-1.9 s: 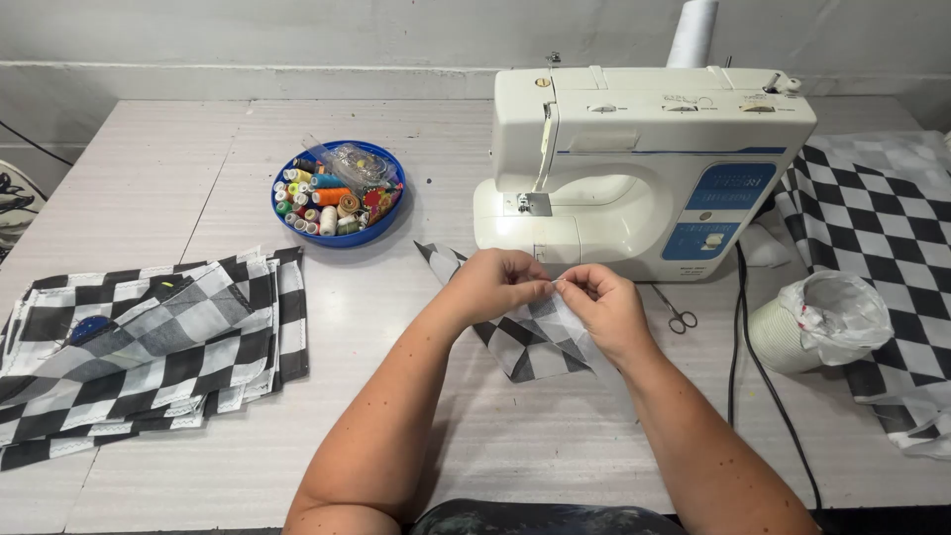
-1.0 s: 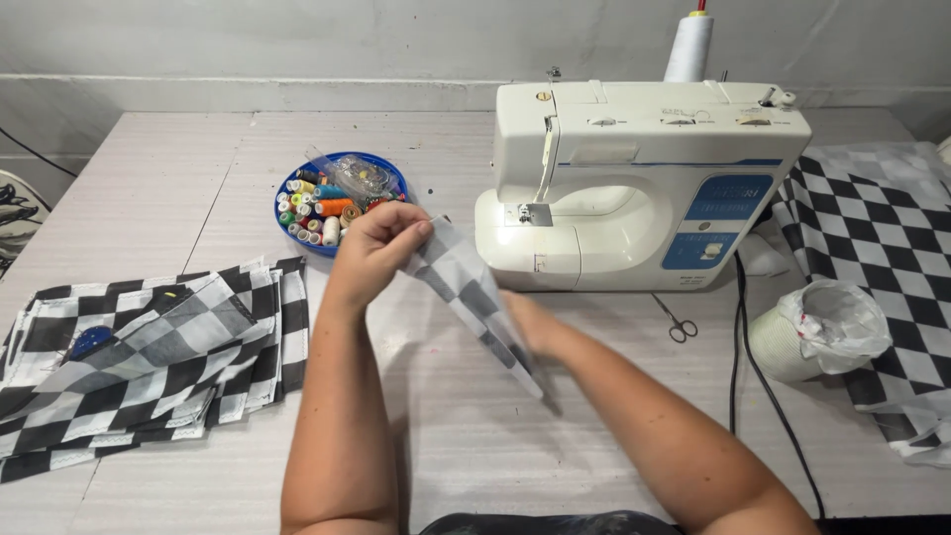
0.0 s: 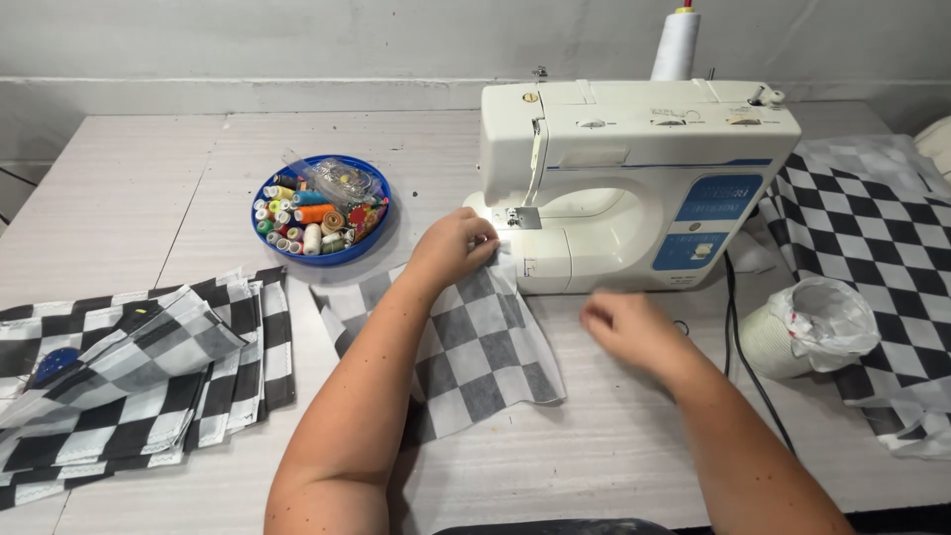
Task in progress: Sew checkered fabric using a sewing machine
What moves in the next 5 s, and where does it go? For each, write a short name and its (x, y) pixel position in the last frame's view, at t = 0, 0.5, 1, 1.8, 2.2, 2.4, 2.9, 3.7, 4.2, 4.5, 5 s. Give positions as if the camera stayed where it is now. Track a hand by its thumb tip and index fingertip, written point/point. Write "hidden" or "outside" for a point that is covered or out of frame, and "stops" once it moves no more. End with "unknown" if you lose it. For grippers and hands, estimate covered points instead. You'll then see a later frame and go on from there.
checkered fabric piece: (453, 342) (463, 333) (467, 332) (462, 320) (456, 315) (455, 314) (448, 312) (443, 307) stops
left hand: (494, 243)/(493, 240) (504, 238)/(500, 234) (505, 237)/(503, 233) (497, 263)/(498, 245) (514, 264)/(506, 233) (515, 264)/(505, 228) (518, 261)/(504, 220) stops
right hand: (584, 322)/(578, 319) (521, 248)/(516, 243) (521, 247)/(520, 241) (523, 245)/(518, 240) (523, 242)/(519, 237) (526, 237)/(521, 230) (537, 234)/(521, 226) (519, 247)/(511, 238) (524, 240)/(512, 228) (526, 240)/(514, 225) (546, 219)/(546, 219)

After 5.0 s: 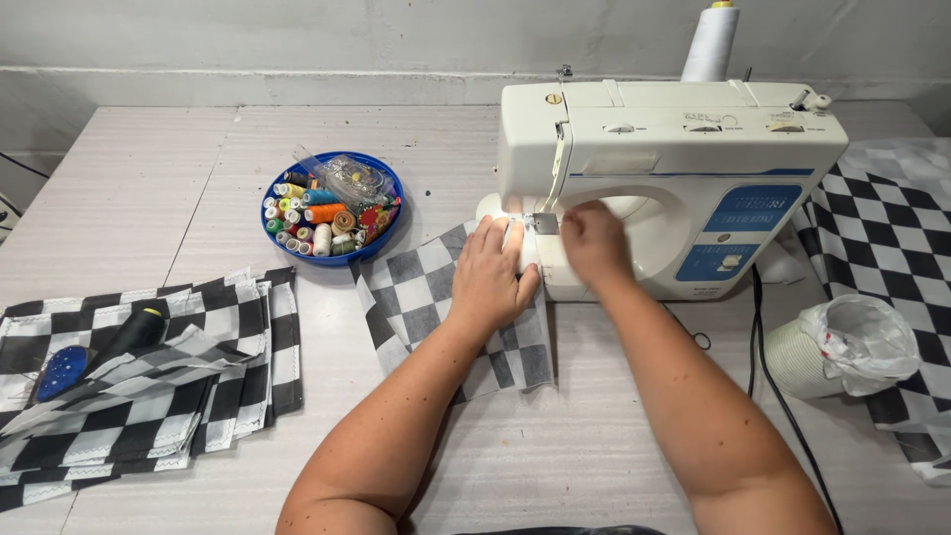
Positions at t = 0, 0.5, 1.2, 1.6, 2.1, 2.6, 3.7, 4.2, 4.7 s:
left hand: (533, 267)/(517, 224) (534, 266)/(517, 223) (533, 264)/(517, 223) (530, 267)/(518, 224) (530, 266)/(518, 223) (529, 264)/(516, 222) (534, 262)/(518, 221) (521, 252)/(520, 221) (514, 253)/(518, 225)
right hand: (567, 224)/(566, 224) (583, 215)/(580, 208) (594, 229)/(585, 211) (728, 282)/(708, 245) (733, 300)/(721, 263) (722, 319)/(707, 323) (575, 300)/(569, 301) (530, 304)/(530, 315) (535, 333)/(537, 342)

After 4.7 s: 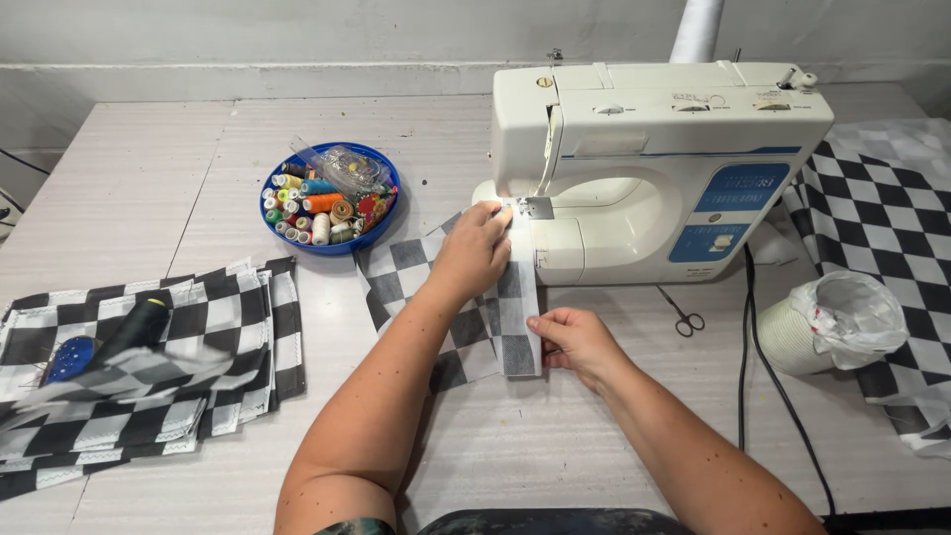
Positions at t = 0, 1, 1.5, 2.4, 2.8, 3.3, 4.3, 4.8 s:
checkered fabric piece: (449, 297) (456, 297) (457, 298) (454, 299) (454, 298) (453, 299) (444, 289) (436, 280)
left hand: (507, 240)/(510, 213) (531, 264)/(509, 212) (529, 266)/(509, 211) (530, 272)/(515, 221) (530, 271)/(517, 220) (530, 271)/(515, 218) (523, 258)/(522, 240) (524, 261)/(518, 235)
right hand: (528, 319)/(531, 327) (527, 338)/(530, 341) (529, 353)/(534, 359) (523, 358)/(526, 364) (522, 358)/(524, 365) (521, 355)/(523, 362) (521, 345)/(526, 352) (523, 336)/(526, 342)

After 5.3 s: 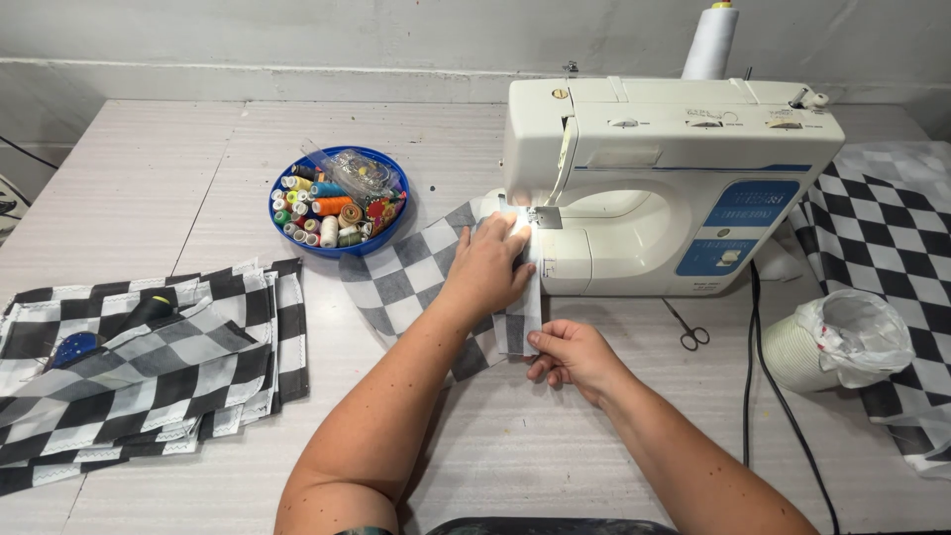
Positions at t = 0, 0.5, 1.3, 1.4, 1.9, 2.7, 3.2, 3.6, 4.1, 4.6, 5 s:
checkered fabric piece: (443, 279) (442, 278) (441, 273) (441, 274) (444, 266) (444, 263) (443, 261) (442, 258) (442, 257) (453, 250) (448, 250)
left hand: (532, 267)/(528, 235) (528, 269)/(527, 248) (528, 265)/(527, 243) (528, 265)/(526, 242) (527, 262)/(526, 236) (528, 258)/(526, 237) (522, 257)/(528, 237) (521, 251)/(529, 233) (519, 250)/(526, 233) (515, 294)/(503, 296) (507, 291)/(497, 297)
right hand: (529, 337)/(531, 341) (529, 329)/(530, 332) (528, 319)/(529, 323) (529, 316)/(530, 322) (528, 311)/(531, 316) (528, 300)/(530, 306) (529, 294)/(530, 302) (530, 290)/(529, 299) (530, 285)/(528, 296) (544, 279)/(546, 280) (550, 292)/(522, 273)

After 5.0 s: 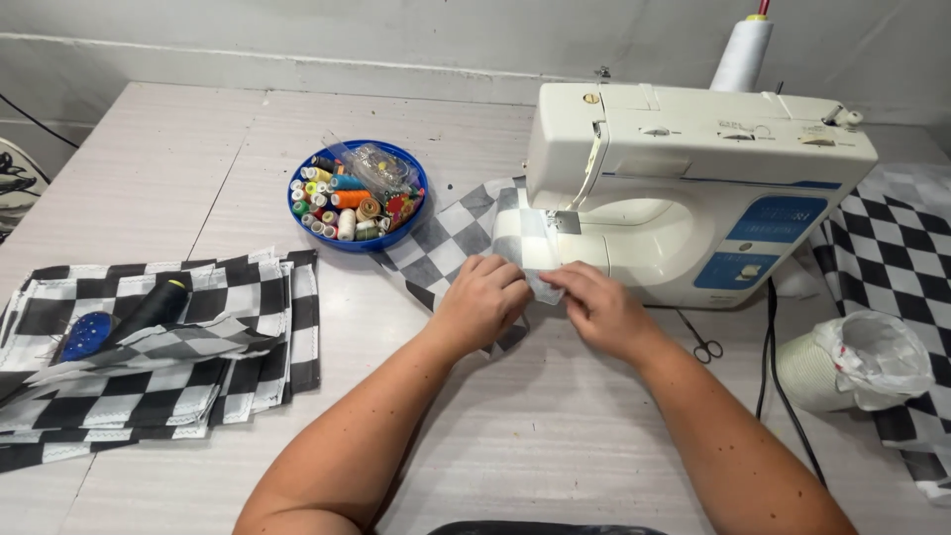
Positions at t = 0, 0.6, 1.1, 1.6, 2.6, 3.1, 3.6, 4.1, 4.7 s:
left hand: (526, 292)/(515, 297) (531, 288)/(517, 292) (584, 314)/(572, 334) (551, 284)/(556, 310) (551, 293)/(552, 306) (552, 292)/(552, 307) (554, 287)/(548, 301) (549, 283)/(540, 304) (549, 292)/(536, 314)
right hand: (568, 295)/(542, 274) (565, 280)/(577, 258) (565, 280)/(578, 261) (574, 273)/(584, 262) (565, 285)/(564, 286) (564, 287)/(569, 293) (562, 290)/(564, 291) (571, 299)/(566, 289) (555, 291)/(552, 296)

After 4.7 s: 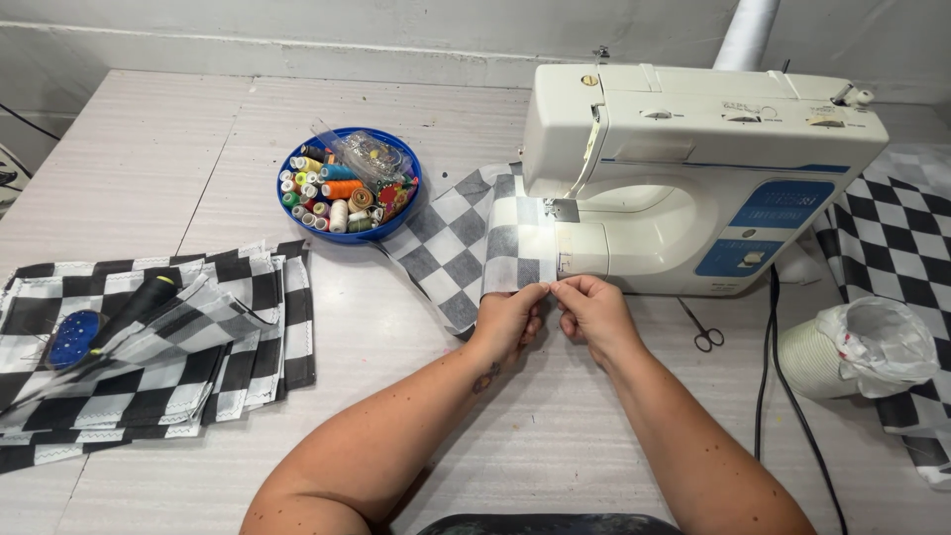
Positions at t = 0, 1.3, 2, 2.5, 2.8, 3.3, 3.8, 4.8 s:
checkered fabric piece: (474, 245) (466, 234) (461, 234) (459, 233) (457, 233) stops
left hand: (550, 286)/(536, 309) (531, 262)/(537, 253) (534, 266)/(538, 252) (536, 265)/(539, 247) (542, 260)/(540, 240) (536, 253)/(537, 234) (533, 250)/(540, 225) (540, 254)/(543, 246)
right hand: (556, 284)/(553, 290) (549, 294)/(555, 289) (549, 293)/(553, 287) (552, 286)/(553, 278) (552, 282)/(554, 276) (550, 275)/(553, 268) (560, 271)/(552, 262) (585, 268)/(573, 244)

